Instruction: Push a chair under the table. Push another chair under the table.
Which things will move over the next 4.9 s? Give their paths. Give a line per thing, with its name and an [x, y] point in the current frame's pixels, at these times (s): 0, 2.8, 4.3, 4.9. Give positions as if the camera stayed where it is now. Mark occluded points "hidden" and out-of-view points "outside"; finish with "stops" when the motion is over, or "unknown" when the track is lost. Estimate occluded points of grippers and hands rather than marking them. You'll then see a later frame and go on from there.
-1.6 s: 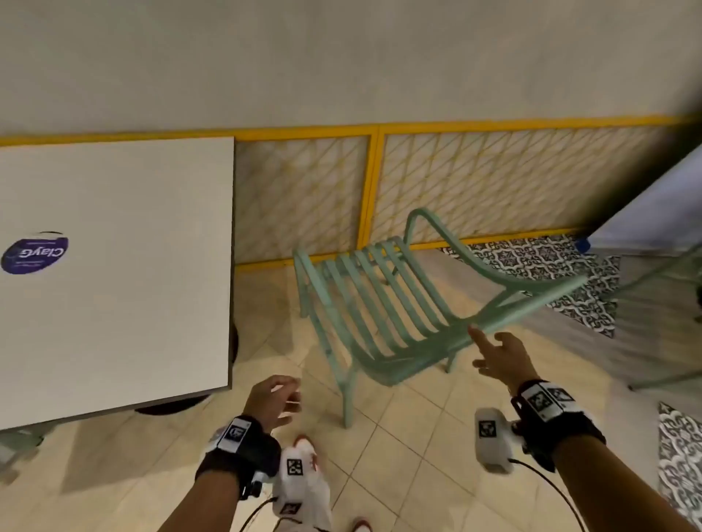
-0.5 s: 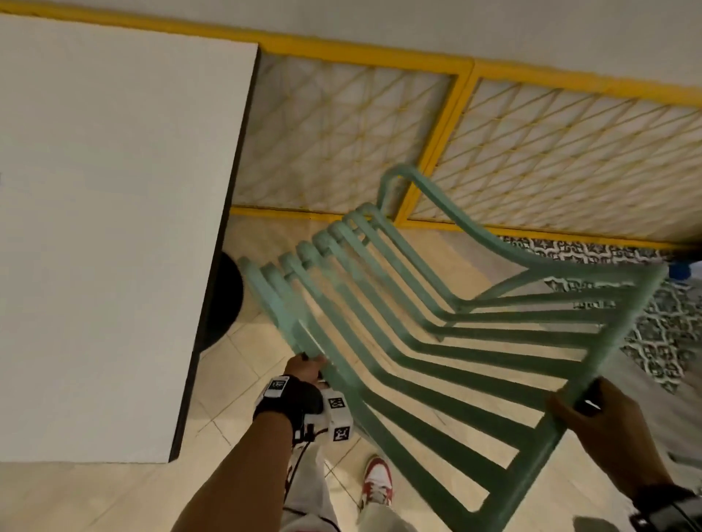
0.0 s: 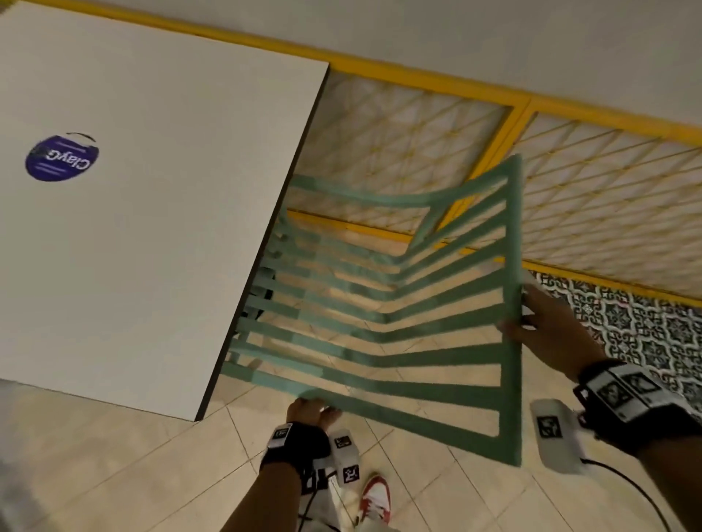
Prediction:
mint green slatted armchair: [389, 318] [267, 373] stops

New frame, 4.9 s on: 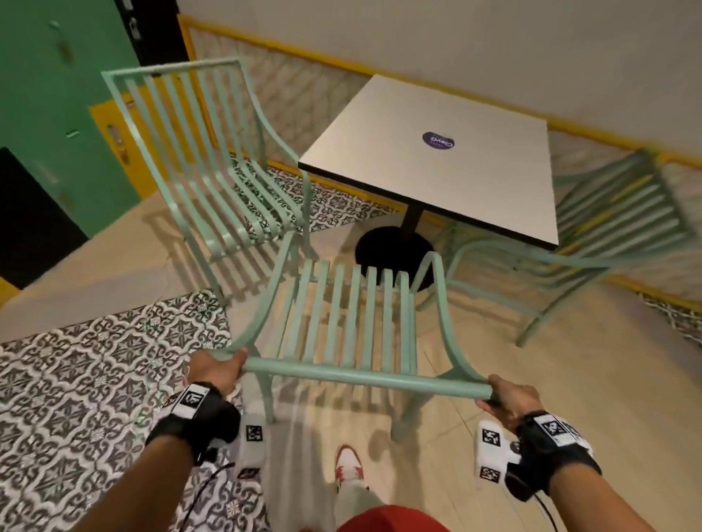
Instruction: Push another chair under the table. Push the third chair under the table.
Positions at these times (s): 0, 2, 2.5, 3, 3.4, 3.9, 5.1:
mint green slatted armchair: [351, 335] [343, 262] stops
mint green slatted armchair: [219, 181] [219, 181] [219, 181] [207, 160] [197, 143] [227, 133] [292, 127]

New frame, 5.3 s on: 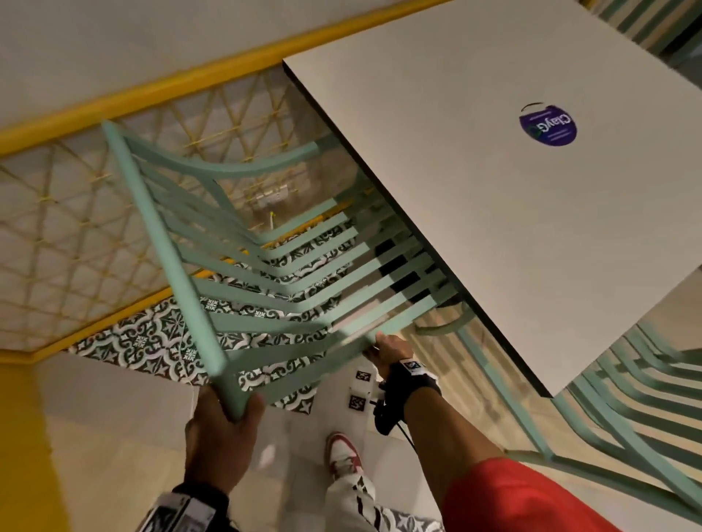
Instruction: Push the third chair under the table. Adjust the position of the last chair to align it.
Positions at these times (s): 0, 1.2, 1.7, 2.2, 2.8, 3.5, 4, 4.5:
mint green slatted armchair: [636, 411] [636, 411] [636, 411] [636, 411] [638, 363] [621, 355] [617, 353] [615, 351]
mint green slatted armchair: [285, 280] [298, 295] stops

